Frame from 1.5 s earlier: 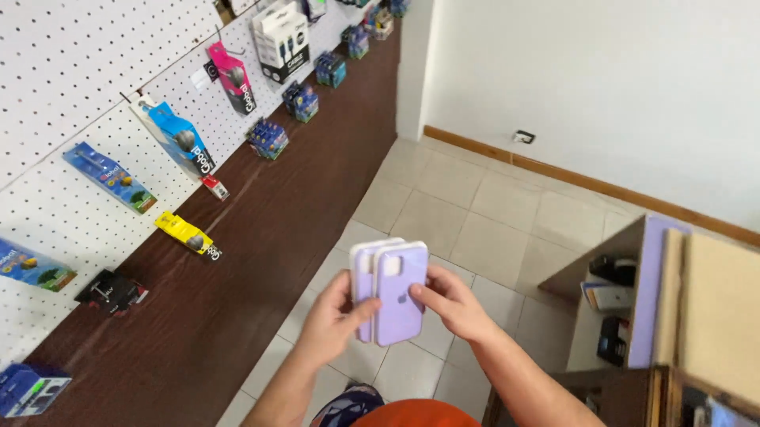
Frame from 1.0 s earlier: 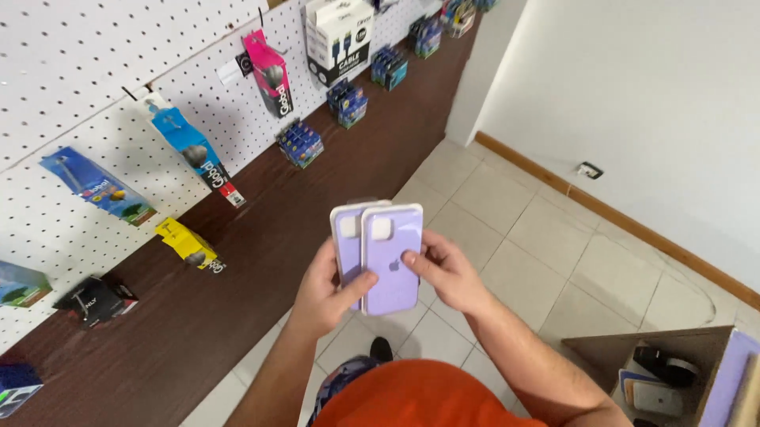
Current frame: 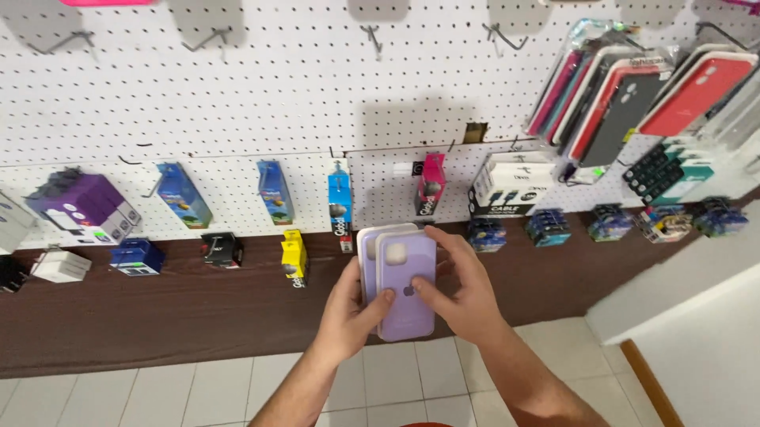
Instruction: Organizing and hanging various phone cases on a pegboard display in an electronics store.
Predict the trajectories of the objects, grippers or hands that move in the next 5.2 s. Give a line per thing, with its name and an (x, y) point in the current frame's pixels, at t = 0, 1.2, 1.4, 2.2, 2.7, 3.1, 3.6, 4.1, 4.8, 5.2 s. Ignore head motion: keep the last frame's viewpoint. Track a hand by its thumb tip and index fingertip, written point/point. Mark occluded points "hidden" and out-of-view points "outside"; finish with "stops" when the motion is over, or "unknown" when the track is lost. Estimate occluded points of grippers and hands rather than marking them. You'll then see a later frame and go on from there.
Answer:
lilac phone case: (406, 285) (399, 253) (397, 251) (402, 252) (440, 265) (433, 270) (448, 263) (431, 261) (392, 247) (398, 222)
lilac phone case: (372, 275) (366, 243) (364, 242) (364, 256) (300, 276) (304, 286) (317, 290) (317, 293) (353, 257) (358, 227)
left hand: (389, 289)/(387, 255) (382, 254)/(385, 228) (381, 252)/(386, 228) (370, 266)/(368, 253) (292, 258)/(321, 273) (288, 262)/(325, 284) (298, 262)/(339, 290) (296, 264)/(342, 289) (371, 262)/(366, 230) (385, 235)/(368, 200)
right hand: (417, 278)/(426, 231) (402, 242)/(411, 200) (403, 238)/(410, 198) (405, 255)/(431, 198) (453, 244)/(417, 235) (458, 232)/(402, 241) (466, 222)/(389, 215) (441, 213)/(364, 209) (401, 233)/(411, 192) (402, 205)/(417, 165)

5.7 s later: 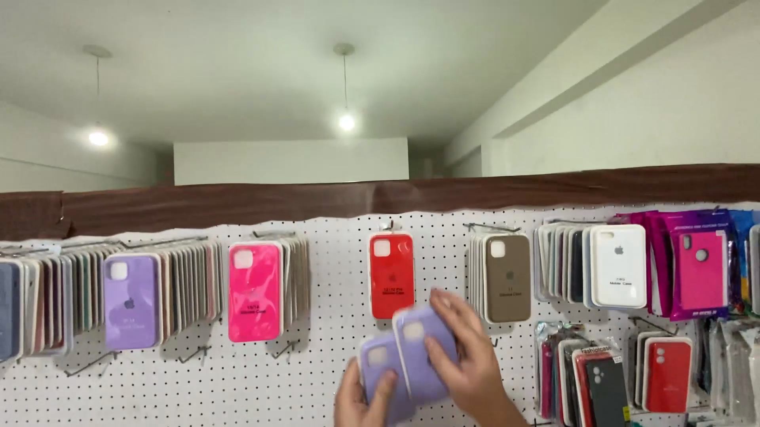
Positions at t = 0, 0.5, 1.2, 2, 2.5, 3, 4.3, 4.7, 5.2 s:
lilac phone case: (426, 353) (402, 275) (395, 271) hidden hidden hidden hidden hidden hidden
lilac phone case: (384, 377) (359, 381) (368, 379) (397, 276) (392, 280) (401, 272) hidden hidden hidden
left hand: (393, 375)/(385, 362) (357, 374)/(358, 369) (359, 372)/(364, 363) (390, 262)/(377, 223) (382, 249)/(380, 222) (381, 388)/(377, 368) unknown
right hand: (429, 340)/(433, 297) (406, 254)/(409, 215) (401, 261)/(413, 224) (402, 255)/(414, 218) (393, 250)/(399, 225) (434, 388)/(440, 370) unknown

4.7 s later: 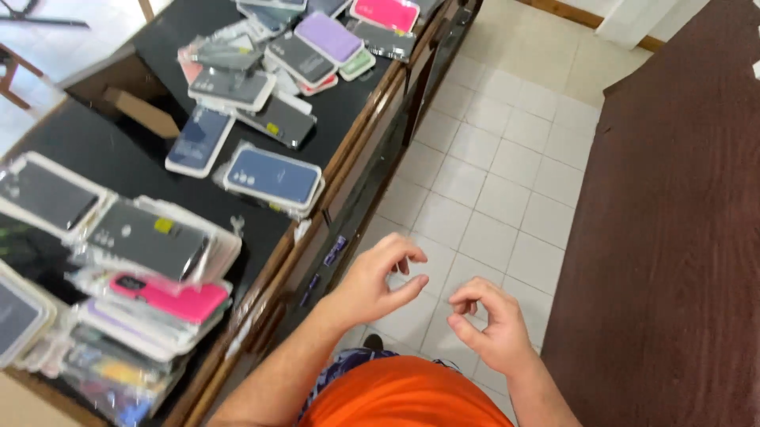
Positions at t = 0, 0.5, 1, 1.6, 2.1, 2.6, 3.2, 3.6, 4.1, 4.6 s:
left hand: (424, 280)/(422, 265) (461, 180)/(460, 171) (549, 63)/(549, 53) outside outside outside outside outside outside outside
right hand: (450, 313)/(451, 306) (481, 205)/(479, 187) (556, 101)/(551, 92) (568, 19)/(563, 20) outside outside outside outside outside outside

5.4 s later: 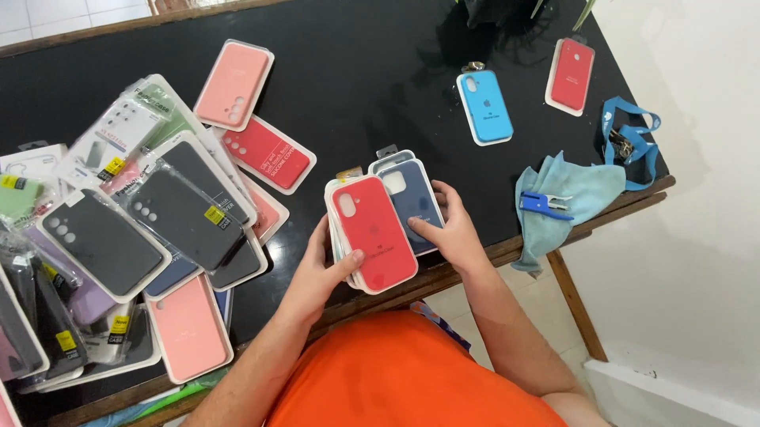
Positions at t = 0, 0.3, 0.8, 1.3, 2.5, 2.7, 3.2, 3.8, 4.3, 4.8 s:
navy blue silicone phone case: (412, 206) (418, 210) (496, 196) (530, 213) outside outside outside outside outside outside
stack of assorted packaged phone cases: (401, 196) (406, 200) (459, 193) (470, 220) outside outside outside outside outside outside
left hand: (378, 248)/(336, 209) (370, 252)/(331, 213) (344, 275)/(320, 255) (515, 257)/(482, 228) outside outside outside outside outside outside
right hand: (409, 223)/(435, 184) (416, 226)/(439, 186) (496, 211)/(499, 187) (544, 230)/(519, 203) outside outside outside outside outside outside

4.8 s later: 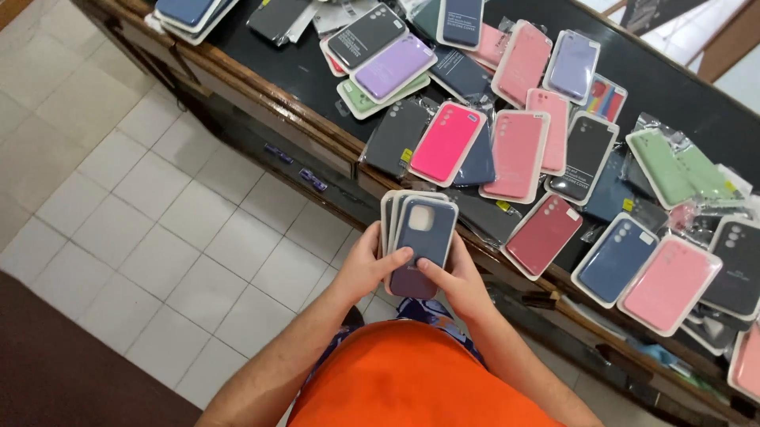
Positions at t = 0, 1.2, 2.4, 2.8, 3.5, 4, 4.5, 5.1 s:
navy blue silicone phone case: (422, 247) (316, 118) (382, 131) (387, 129) (385, 122) (385, 111) (349, 94) (319, 98)
stack of assorted packaged phone cases: (394, 235) (310, 101) (370, 115) (381, 118) (384, 105) stops
black phone case in plastic sleeve: (395, 138) (393, 124) (345, 86) stops
left hand: (414, 250)/(403, 230) (308, 112)/(302, 74) (370, 118)/(376, 92) (379, 123)/(385, 90) (343, 134)/(364, 113) (343, 125)/(362, 102) (315, 117)/(326, 72) (298, 128)/(293, 107)
right hand: (414, 260)/(438, 218) (351, 154)/(383, 120) (400, 129)/(429, 122) (388, 126)/(432, 113) (365, 158)/(412, 147) (375, 149)/(407, 134) (350, 118)/(364, 101) (335, 114)/(328, 102)

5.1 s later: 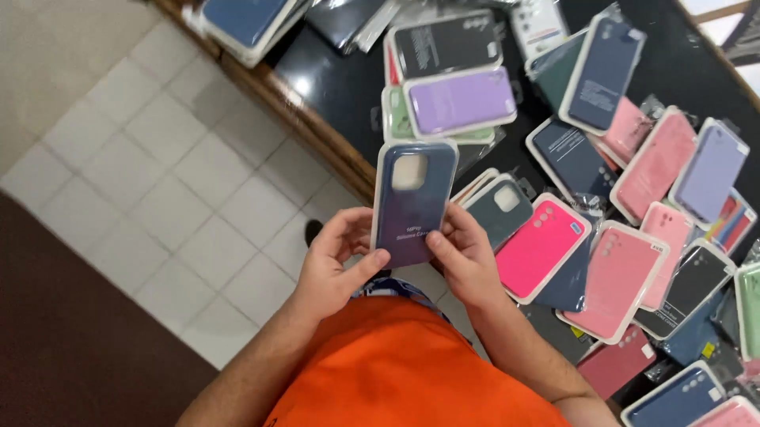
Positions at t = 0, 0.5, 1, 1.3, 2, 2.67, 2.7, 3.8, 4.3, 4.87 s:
navy blue silicone phone case: (413, 203) (428, 255) (265, 331) outside outside outside outside outside hidden hidden
left hand: (385, 250)/(379, 207) (346, 325)/(353, 299) outside/(182, 400) outside outside outside outside outside unknown
right hand: (430, 229)/(420, 201) (427, 246)/(379, 282) (257, 326)/(229, 351) (128, 407)/(139, 408) outside outside outside outside unknown

